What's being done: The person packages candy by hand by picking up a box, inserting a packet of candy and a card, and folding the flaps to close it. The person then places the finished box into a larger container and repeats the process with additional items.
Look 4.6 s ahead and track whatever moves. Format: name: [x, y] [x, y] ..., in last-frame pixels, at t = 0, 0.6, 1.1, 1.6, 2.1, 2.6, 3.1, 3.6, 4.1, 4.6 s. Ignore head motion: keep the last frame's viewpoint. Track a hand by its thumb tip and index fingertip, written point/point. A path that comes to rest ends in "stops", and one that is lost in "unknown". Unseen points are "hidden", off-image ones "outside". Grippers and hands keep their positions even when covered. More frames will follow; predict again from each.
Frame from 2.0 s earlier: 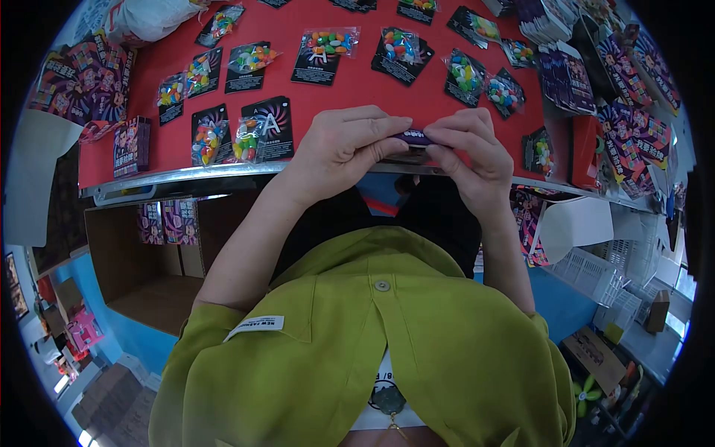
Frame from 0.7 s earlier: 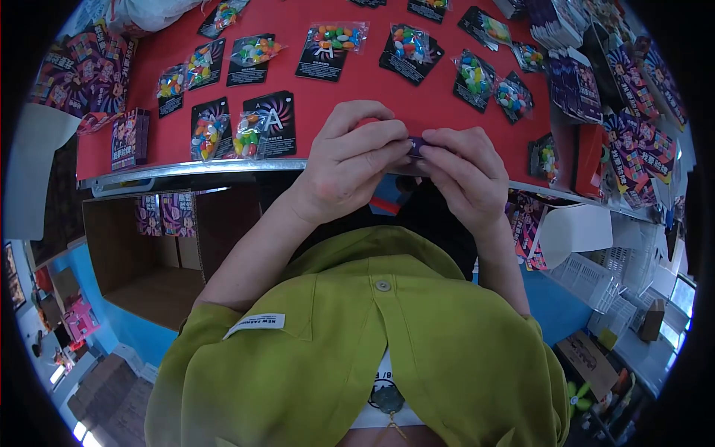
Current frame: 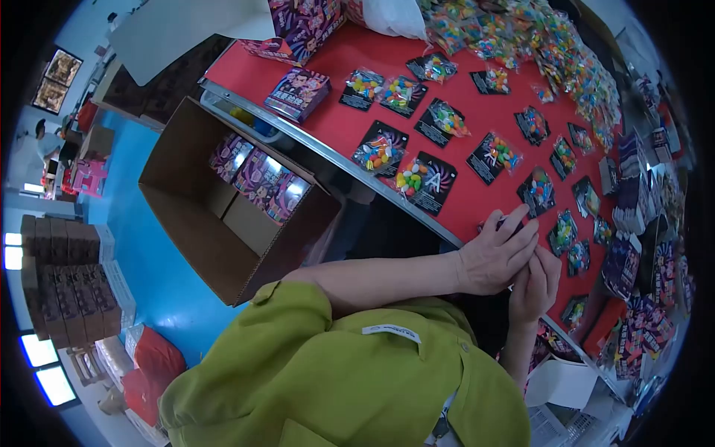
purple printed candy box: [399, 144] [311, 86] [294, 95] [299, 98] [303, 95] [288, 87] stops
purple printed candy box: hidden hidden [633, 268] [627, 265] [624, 264] [638, 262] [525, 267] [517, 263] [505, 277] [512, 283]
left hand: [517, 269]/[532, 233] [320, 99]/[320, 67] [304, 93]/[311, 77] [312, 80]/[305, 75] [319, 73]/[311, 72] [528, 177]/[527, 106] [535, 280]/[544, 263] [523, 250]/[520, 223] [519, 239]/[512, 241] [513, 244]/[514, 240]
right hand: [524, 261]/[531, 250] [585, 277]/[587, 269] [603, 280]/[609, 275] [619, 270]/[620, 270] [624, 266]/[626, 266] [624, 261]/[626, 261] [533, 257]/[548, 234] [541, 256]/[536, 253] [533, 265]/[530, 254] [513, 294]/[527, 275]

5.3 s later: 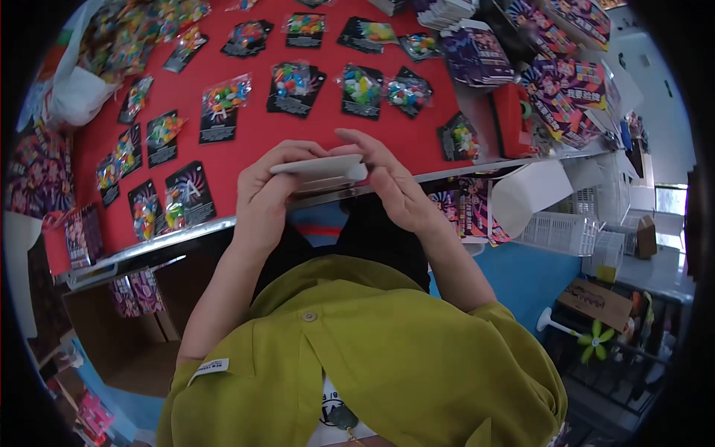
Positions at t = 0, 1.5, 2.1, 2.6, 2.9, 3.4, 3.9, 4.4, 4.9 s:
purple printed candy box: [321, 174] [322, 174] [312, 171] [339, 167] [333, 168] [328, 178] [382, 205] [358, 193] [337, 168]
candy packet with black cards: [459, 137] [459, 137] [459, 137] [459, 137] [459, 137] [459, 136] [445, 115] [380, 138] [376, 144]
left hand: [293, 179]/[315, 161] [307, 189]/[307, 168] [287, 148]/[333, 129] [357, 187]/[357, 135] [351, 173]/[354, 144] [338, 185]/[345, 152] [396, 208]/[405, 194] [374, 202]/[383, 173] [349, 199]/[363, 159]
right hand: [351, 178]/[340, 139] [342, 175]/[328, 153] [396, 198]/[394, 176] [537, 138]/[537, 132] [545, 142]/[554, 141] [450, 146]/[475, 117] [432, 121]/[454, 72] [372, 159]/[348, 109] [381, 158]/[371, 101]

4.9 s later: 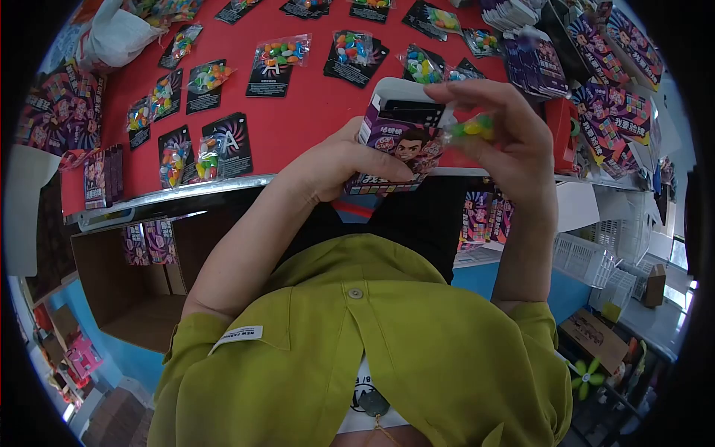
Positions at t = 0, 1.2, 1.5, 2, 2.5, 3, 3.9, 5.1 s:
purple printed candy box: [399, 142] [394, 123] [399, 132] [398, 131] [396, 145] [109, 155] [98, 175] [86, 184]
purple printed candy box: hidden hidden hidden hidden hidden hidden [551, 56] [331, 85]
left hand: [409, 175]/[424, 138] [368, 122]/[395, 96] [371, 140]/[391, 108] [382, 140]/[392, 120] [377, 166]/[381, 133] [158, 142]/[128, 117] [95, 161]/[94, 148] [346, 105]/[358, 57]
right hand: [448, 140]/[452, 80] [431, 124]/[440, 96] [430, 131]/[429, 113] [413, 139]/[414, 123] [420, 144]/[416, 128] [313, 116]/[300, 90] [508, 72]/[514, 62] [330, 171]/[328, 121]

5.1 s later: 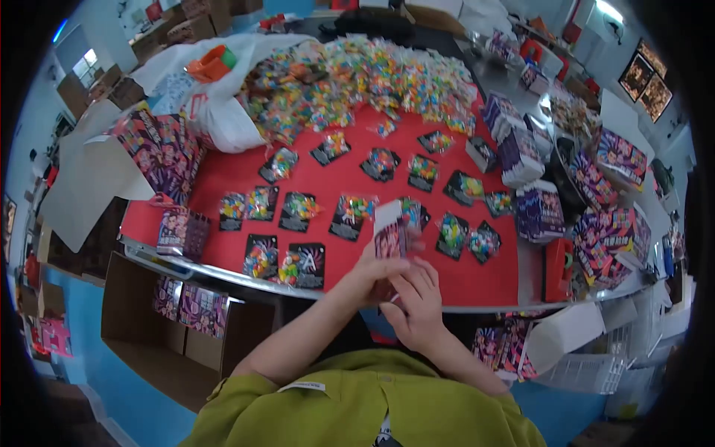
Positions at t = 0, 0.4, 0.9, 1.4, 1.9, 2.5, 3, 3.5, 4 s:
purple printed candy box: [390, 240] [392, 286] [414, 288] [419, 277] [420, 270] [415, 274] [419, 277] [293, 296] [264, 302]
left hand: [407, 265]/[414, 230] [393, 286]/[414, 271] [405, 282]/[409, 271] [375, 268]/[367, 271] [394, 269]/[405, 260] [398, 281]/[402, 267] [391, 288]/[397, 276] [262, 292]/[298, 269] [255, 302]/[263, 281]
right hand: [390, 299]/[394, 271] [401, 280]/[403, 252] [432, 267]/[434, 247] [426, 286]/[434, 269] [438, 270]/[427, 261] [421, 284]/[421, 272] [421, 289]/[417, 277] [329, 306]/[324, 274] [301, 284]/[295, 264]

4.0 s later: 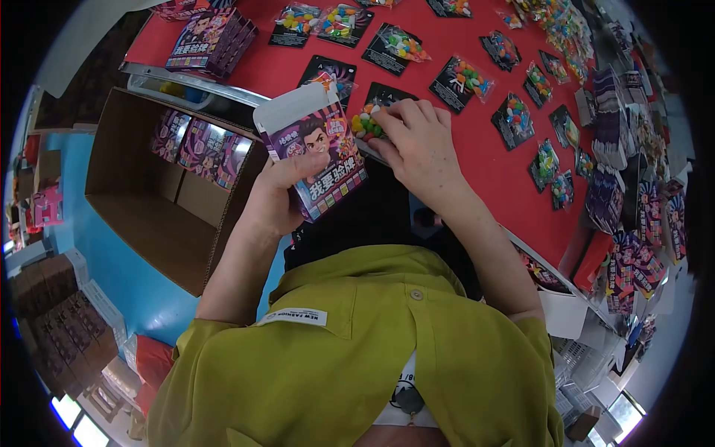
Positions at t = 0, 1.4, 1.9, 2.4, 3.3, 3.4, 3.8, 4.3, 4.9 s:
purple printed candy box: [313, 152] [399, 196] [469, 142] [474, 150] [473, 163] [476, 160] [476, 158] [467, 152] [201, 30]
purple printed candy box: hidden hidden hidden hidden hidden hidden hidden [635, 220] [607, 187]
candy packet with black cards: [378, 117] [444, 112] hidden hidden hidden hidden hidden hidden hidden
left hand: [320, 150]/[333, 121] [399, 195]/[432, 183] [451, 190]/[483, 139] [467, 152]/[473, 132] [457, 181]/[473, 146] [461, 165]/[472, 139] [467, 157]/[472, 145] [483, 170]/[485, 127] [213, 35]/outside
right hand: [379, 141]/[380, 112] [457, 109]/[464, 88] [484, 153]/[477, 136] [482, 163]/[468, 153] [475, 173]/[482, 149] [478, 172]/[483, 150] [479, 168]/[485, 148] [471, 180]/[489, 156] [609, 190]/[611, 188]

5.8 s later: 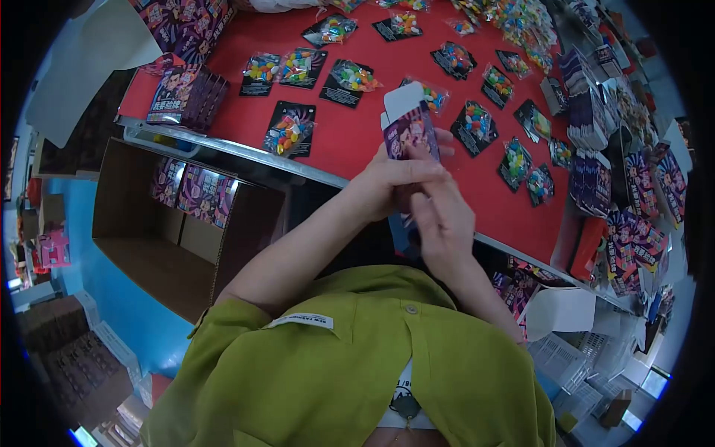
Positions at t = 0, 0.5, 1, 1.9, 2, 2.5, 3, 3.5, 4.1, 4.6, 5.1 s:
purple printed candy box: [411, 151] [414, 216] [483, 232] [502, 190] [500, 186] [474, 186] [479, 189] [314, 191] [198, 179] [210, 170] [298, 200]
candy packet with black cards: [289, 129] [289, 129] [289, 129] [289, 129] [289, 129] [289, 129] [289, 129] [289, 129] [288, 127] [292, 130] [361, 117]
left hand: [437, 169]/[446, 134] [433, 222]/[442, 192] [429, 200]/[428, 182] [426, 153]/[449, 135] [436, 151]/[459, 141] [435, 194]/[454, 171] [440, 184]/[448, 172] [283, 145]/[363, 150] [223, 178]/[238, 143] [233, 163]/[252, 140] [324, 188]/[367, 179]
right hand: [422, 192]/[423, 159] [436, 174]/[435, 146] [455, 170]/[473, 144] [466, 198]/[472, 161] [494, 182]/[478, 152] [459, 201]/[467, 181] [465, 203]/[469, 182] [375, 206]/[366, 192] [296, 125]/[294, 97] [280, 122]/[297, 104] [376, 92]/[379, 79]

